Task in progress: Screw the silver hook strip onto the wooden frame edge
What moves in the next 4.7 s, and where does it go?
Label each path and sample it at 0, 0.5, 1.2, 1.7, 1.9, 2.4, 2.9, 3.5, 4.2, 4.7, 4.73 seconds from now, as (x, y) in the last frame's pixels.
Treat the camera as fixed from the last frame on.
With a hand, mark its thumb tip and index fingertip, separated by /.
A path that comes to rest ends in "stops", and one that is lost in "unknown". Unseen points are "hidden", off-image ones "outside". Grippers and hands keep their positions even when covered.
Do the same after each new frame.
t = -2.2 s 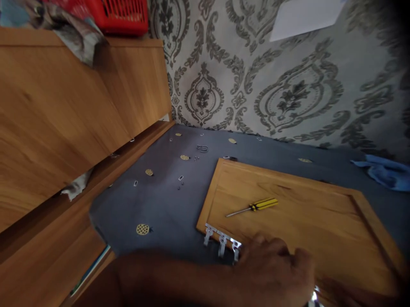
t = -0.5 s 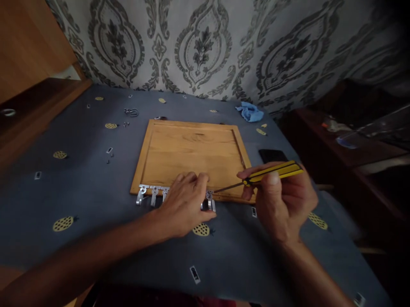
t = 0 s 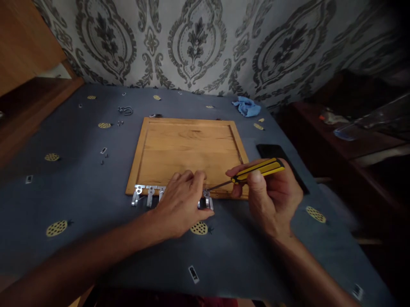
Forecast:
yellow and black screwdriver: (250, 174) (251, 174) (246, 175) (235, 169) (231, 168) (233, 173) (233, 169) (236, 173) stops
right hand: (251, 168)/(246, 171) (249, 170)/(250, 174) (240, 173)/(241, 174) (222, 173)/(225, 174) (222, 174)/(219, 162) (212, 183)/(225, 175) (218, 177)/(220, 169) (217, 179)/(223, 174) (223, 180)/(225, 178) (219, 180)/(227, 174) (219, 181)/(228, 174)

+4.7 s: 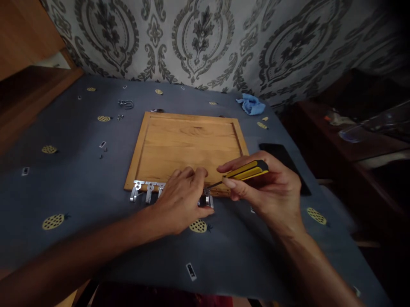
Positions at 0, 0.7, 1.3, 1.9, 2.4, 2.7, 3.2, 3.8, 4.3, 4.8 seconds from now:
yellow and black screwdriver: (240, 173) (240, 170) (240, 177) (260, 171) (246, 173) (240, 171) (248, 173) (245, 173) stops
right hand: (221, 179)/(231, 172) (231, 177)/(227, 169) (225, 182)/(232, 175) (242, 171)/(250, 172) (229, 176)/(240, 175) (231, 176)/(230, 165) (236, 175)/(246, 171) (231, 178)/(240, 169) (231, 179)/(240, 172) (228, 179)/(235, 169)

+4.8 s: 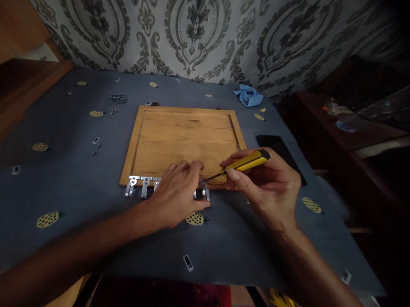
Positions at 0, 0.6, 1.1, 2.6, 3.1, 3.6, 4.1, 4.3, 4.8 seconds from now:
yellow and black screwdriver: (240, 165) (253, 165) (240, 166) (247, 162) (244, 164) (241, 169) (239, 166) (237, 164) (237, 168)
right hand: (223, 170)/(230, 160) (232, 165)/(247, 166) (225, 172)/(228, 171) (226, 166)/(236, 166) (223, 168)/(233, 165) (217, 174)/(226, 174) (218, 174)/(226, 165) (222, 172)/(221, 163) (218, 176)/(223, 175)

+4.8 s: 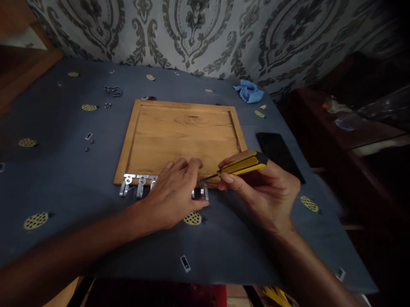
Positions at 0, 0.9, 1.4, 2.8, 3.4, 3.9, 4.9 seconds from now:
yellow and black screwdriver: (238, 167) (237, 167) (244, 165) (239, 167) (239, 169) (251, 166) (212, 157)
right hand: (218, 175)/(223, 175) (218, 175)/(223, 180) (224, 171)/(231, 166) (218, 174)/(224, 172) (215, 175)/(225, 172) (226, 172)/(236, 166) (221, 149)/(222, 153)

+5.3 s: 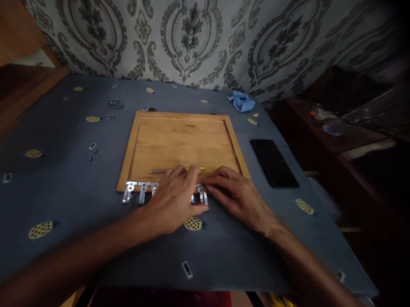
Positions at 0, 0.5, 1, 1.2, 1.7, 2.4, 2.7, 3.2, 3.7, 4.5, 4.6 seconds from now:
yellow and black screwdriver: (186, 170) (186, 170) (186, 170) (186, 170) (186, 170) (241, 166) (228, 165) (240, 168) (236, 174) (227, 168) (228, 168)
right hand: (208, 186)/(198, 184) (207, 191)/(197, 186) (208, 191)/(198, 186) (208, 190)/(198, 186) (204, 176)/(193, 165) (266, 150)/(255, 156) (225, 163)/(228, 152) (238, 165)/(232, 165) (229, 173)/(224, 172) (214, 172)/(216, 171) (216, 172)/(218, 171)

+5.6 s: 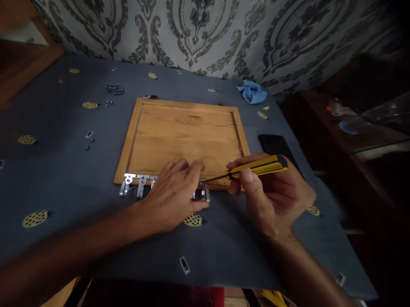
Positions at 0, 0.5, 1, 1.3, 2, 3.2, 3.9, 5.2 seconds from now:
yellow and black screwdriver: (250, 169) (242, 166) (241, 167) (241, 168) (251, 164) (268, 172) (259, 168) (251, 167)
left hand: (204, 200)/(202, 177) (205, 201)/(202, 176) (205, 201)/(202, 176) (204, 201)/(202, 176) (204, 201)/(203, 174) (204, 201)/(202, 178) (206, 200)/(204, 179) (201, 193)/(201, 166)
right hand: (238, 167)/(235, 166) (230, 168)/(227, 163) (225, 170)/(226, 169) (223, 170)/(225, 168) (237, 165)/(235, 164) (260, 171)/(252, 168) (242, 177)/(243, 165) (241, 170)/(236, 165)

